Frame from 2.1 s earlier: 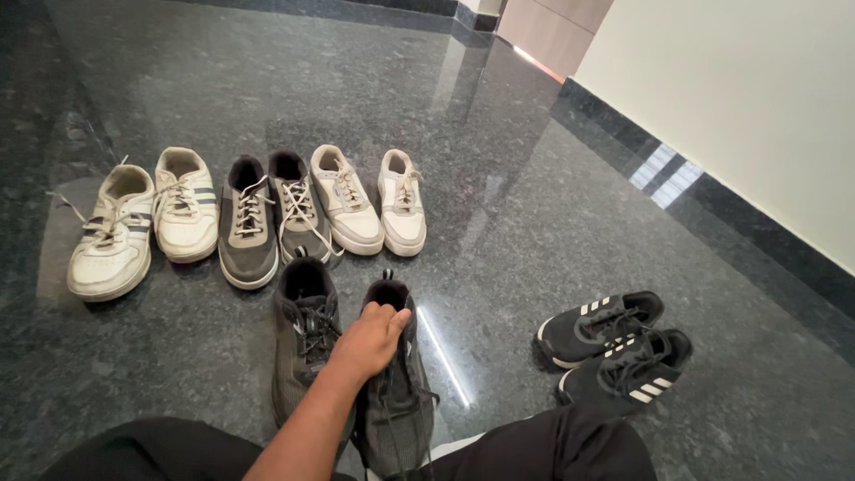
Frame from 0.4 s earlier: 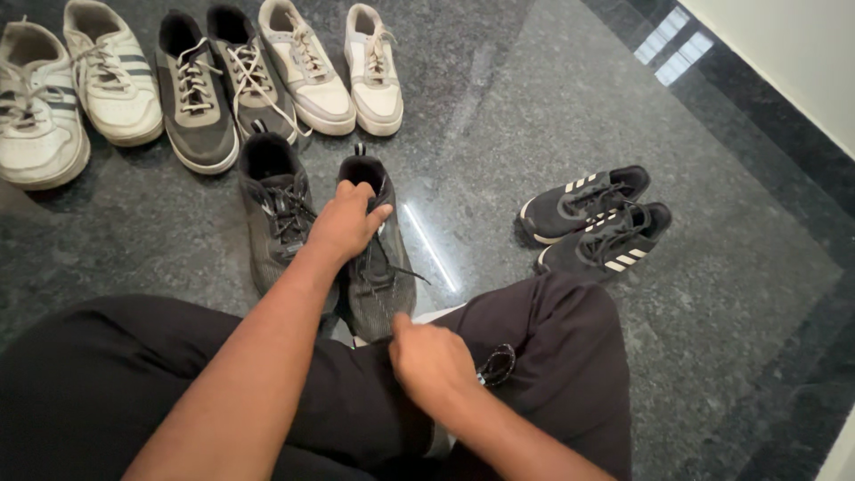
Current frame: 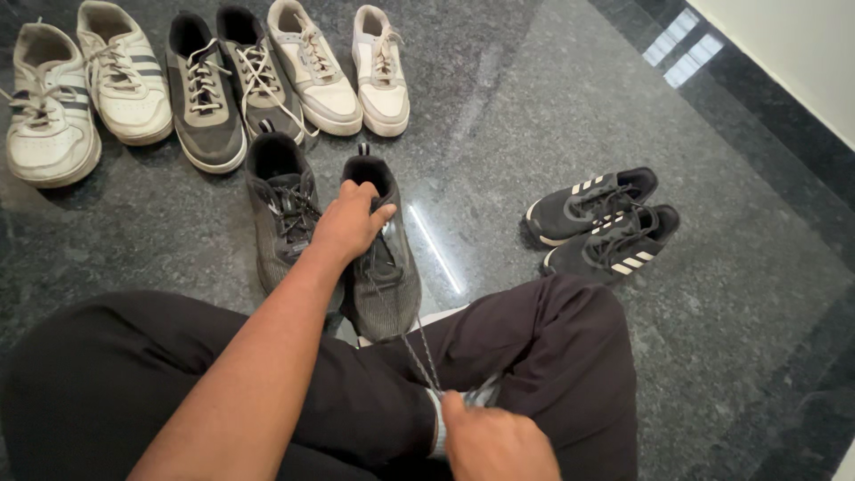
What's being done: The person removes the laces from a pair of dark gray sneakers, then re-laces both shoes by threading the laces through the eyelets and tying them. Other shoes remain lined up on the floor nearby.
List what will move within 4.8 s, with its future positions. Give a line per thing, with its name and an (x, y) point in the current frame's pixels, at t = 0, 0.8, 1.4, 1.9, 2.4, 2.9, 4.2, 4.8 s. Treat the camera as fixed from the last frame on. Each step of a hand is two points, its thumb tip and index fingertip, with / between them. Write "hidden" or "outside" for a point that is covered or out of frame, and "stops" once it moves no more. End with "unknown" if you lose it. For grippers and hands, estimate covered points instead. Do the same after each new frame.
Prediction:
dark gray sneaker: (381, 254) (375, 252) (377, 251) (377, 241) (382, 231) (386, 214) (397, 193) (406, 165)
dark gray sneaker: (287, 224) (287, 224) (287, 224) (287, 224) (287, 224) (287, 224) (285, 236) (331, 227)
dark shoelace: (423, 363) (479, 426) (474, 231) (500, 106) (457, 168) stops
left hand: (391, 211)/(373, 203) (389, 210)/(371, 198) (389, 204)/(372, 199) (391, 194)/(374, 190) (393, 189)/(374, 186) (405, 175)/(393, 165) (284, 207)/(270, 171) (335, 210)/(320, 189)
right hand: (463, 422)/(466, 414) (499, 454)/(496, 448) (525, 184)/(518, 171) (559, 88)/(549, 85) (467, 233)/(464, 215) (371, 319)/(365, 240) (427, 271)/(424, 222) (409, 236)/(411, 200)

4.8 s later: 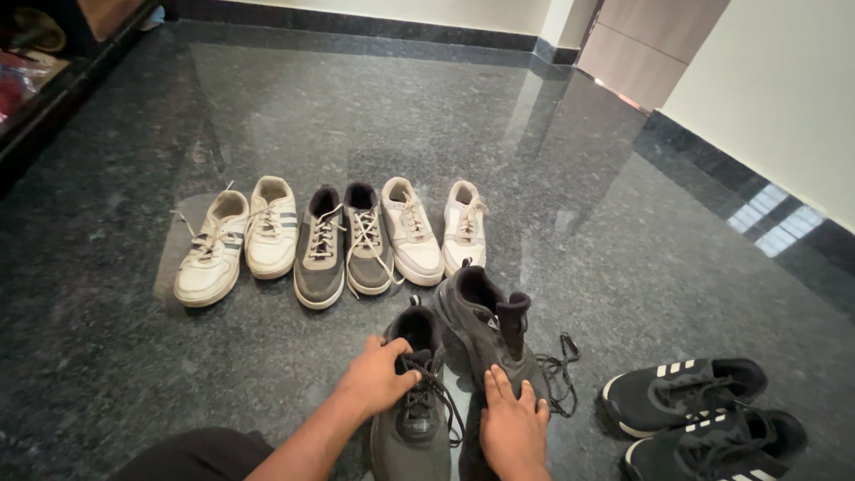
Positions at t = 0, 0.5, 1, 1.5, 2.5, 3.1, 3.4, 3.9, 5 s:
dark gray sneaker: (413, 398) (408, 399) (411, 403) (400, 414) (400, 414) (411, 418) (408, 415) (405, 421) (434, 419)
dark shoelace: (429, 393) (429, 393) (441, 402) (415, 386) (395, 415) (416, 402) (414, 404) (410, 407) (430, 417)
left hand: (419, 377)/(409, 352) (417, 372)/(406, 348) (423, 362)/(408, 344) (405, 314)/(404, 329) (439, 355)/(436, 371) (432, 362)/(428, 356) (431, 361)/(426, 356) (430, 354)/(423, 354) (443, 365)/(442, 365)
right hand: (485, 410)/(491, 371) (454, 411)/(453, 419) (461, 471)/(476, 478) (462, 425)/(463, 439) (414, 425)/(404, 414) (439, 365)/(444, 368) (433, 368)/(439, 373) (429, 369)/(435, 376) (449, 386)/(446, 391)

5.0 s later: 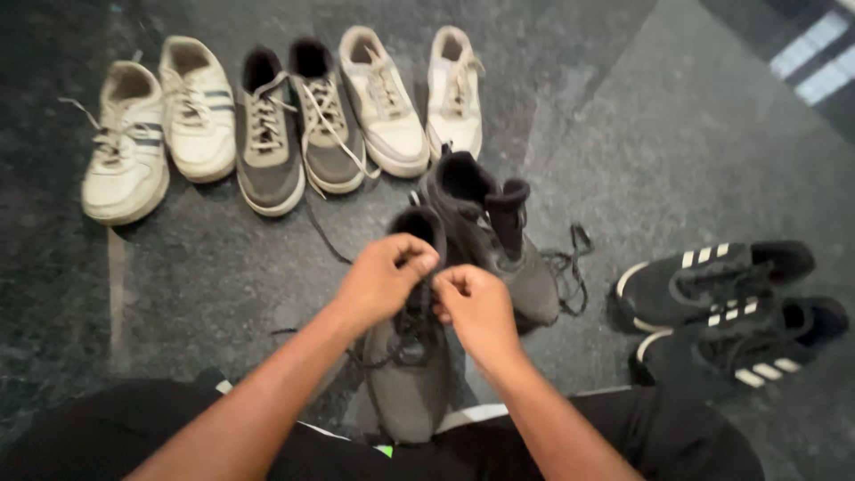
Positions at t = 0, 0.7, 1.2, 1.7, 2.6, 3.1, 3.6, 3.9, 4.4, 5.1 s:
dark gray sneaker: (410, 334) (414, 333) (391, 330) (389, 329) (399, 307) (391, 309) (392, 306) (393, 313) (397, 311) (402, 317)
dark shoelace: (412, 321) (414, 319) (408, 312) (409, 314) (419, 283) (414, 285) (413, 291) (414, 299) stops
left hand: (427, 259)/(427, 258) (435, 273)/(425, 255) (430, 267)/(424, 254) (427, 261)/(433, 250) (422, 251)/(433, 242) (410, 243)/(419, 235) (418, 247)/(407, 245) (420, 252)/(412, 237) (418, 211)/(411, 218) (434, 270)/(427, 246)
right hand: (436, 281)/(433, 287) (441, 269)/(434, 286) (431, 276)/(433, 288) (436, 265)/(431, 275) (459, 265)/(460, 267) (451, 264)/(444, 275) (454, 269)/(458, 276) (460, 272)/(453, 282) (445, 266)/(448, 250) (440, 264)/(447, 264)

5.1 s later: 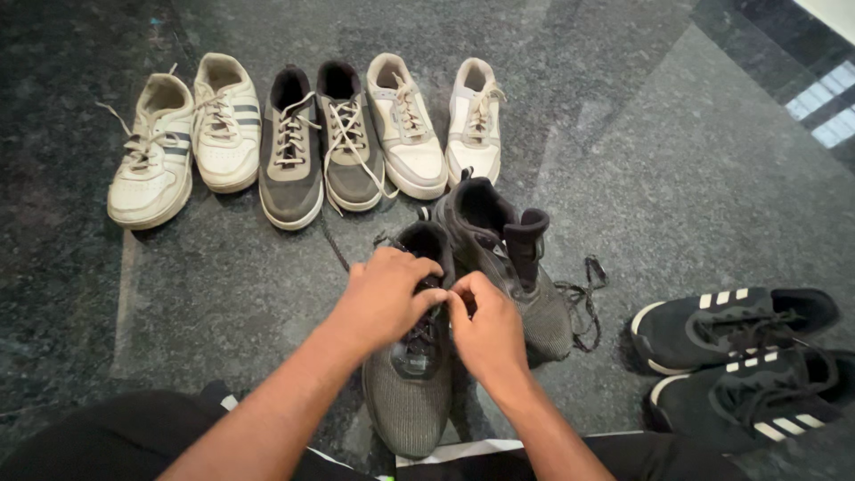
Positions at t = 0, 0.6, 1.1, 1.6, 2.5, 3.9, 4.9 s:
dark gray sneaker: (412, 347) (414, 341) (406, 339) (406, 336) (400, 345) (408, 330) (420, 382)
dark shoelace: (423, 330) (427, 328) (417, 330) (466, 295) (484, 313) (443, 319) (443, 319)
left hand: (443, 299)/(437, 275) (441, 289)/(432, 277) (436, 288)/(426, 272) (433, 288)/(439, 283) (439, 298)/(443, 293) (380, 253)/(383, 228) (406, 403)/(405, 373)
right hand: (449, 293)/(456, 294) (448, 291)/(461, 291) (455, 301)/(464, 280) (503, 304)/(507, 306) (527, 336)/(538, 342) (423, 327)/(455, 271) (465, 444)/(481, 391)

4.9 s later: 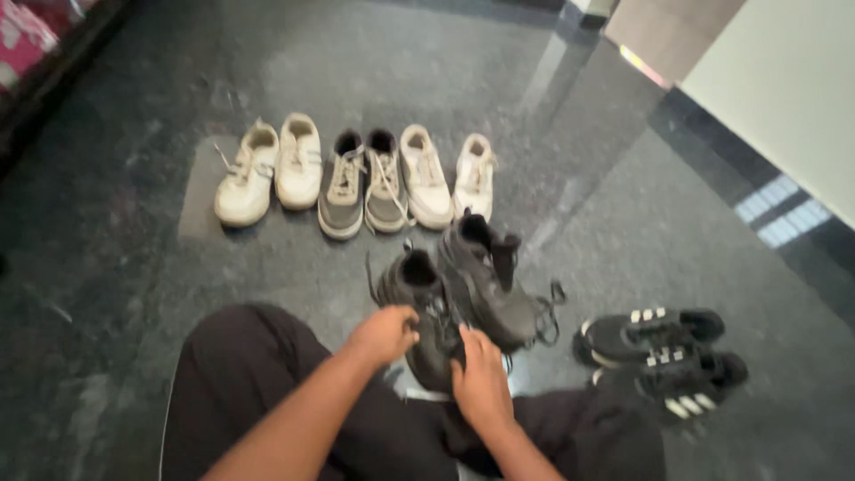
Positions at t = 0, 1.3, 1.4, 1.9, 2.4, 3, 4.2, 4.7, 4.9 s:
dark gray sneaker: (426, 321) (441, 347) (440, 348) (440, 348) (437, 345) (440, 338) (444, 347) (444, 344) (434, 344)
dark shoelace: (442, 325) (442, 331) (441, 333) (440, 332) (436, 333) (433, 328) (422, 336) stops
left hand: (416, 336)/(415, 319) (427, 347)/(428, 329) (426, 347)/(428, 328) (426, 350)/(431, 327) (426, 349)/(431, 328) (430, 335)/(425, 316) (428, 341)/(428, 328) (431, 345)/(434, 324) (412, 337)/(415, 318)
right hand: (456, 360)/(467, 324) (455, 357)/(461, 332) (452, 357)/(459, 333) (453, 354)/(461, 337) (438, 348)/(445, 346) (442, 341)/(448, 331) (440, 349)/(445, 350) stops

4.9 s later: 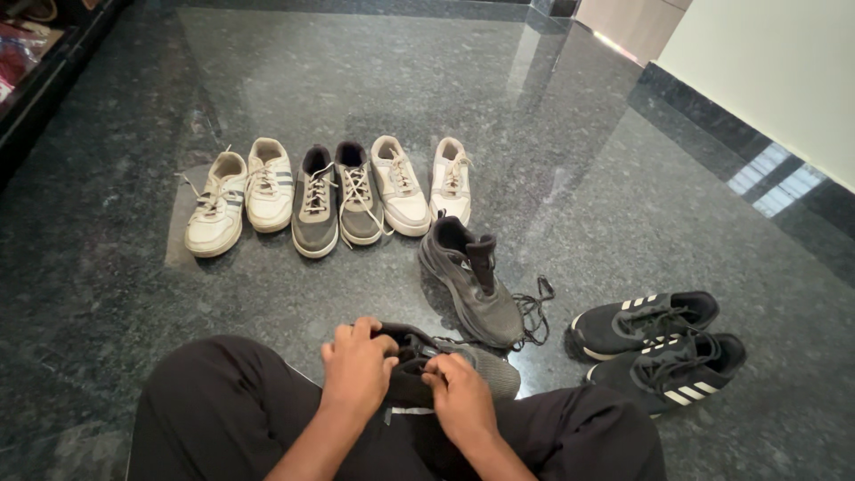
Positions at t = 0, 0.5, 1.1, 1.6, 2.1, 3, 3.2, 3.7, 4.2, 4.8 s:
dark gray sneaker: (417, 369) (427, 369) (431, 368) (431, 368) (428, 365) (429, 367) (433, 365) stops
dark shoelace: (421, 354) (433, 327) (443, 349) (439, 355) (435, 350) (441, 351) (441, 351) (434, 365) (440, 356) (446, 361)
left hand: (393, 363)/(395, 344) (406, 161)/(387, 142) (413, 368)/(412, 362) (413, 362)/(414, 359) (414, 361)/(414, 359) (416, 364)/(416, 360) (415, 362)/(418, 361) (413, 361)/(416, 358) (415, 366)/(416, 366) (415, 367)/(420, 365)
right hand: (426, 377)/(433, 374) (432, 377)/(438, 375) (435, 387)/(432, 387) (427, 395)/(429, 396) (419, 381)/(428, 381) (416, 393)/(431, 384) (419, 372)/(429, 376) (420, 411)/(424, 409) (417, 376)/(422, 386) (421, 386)/(425, 395)

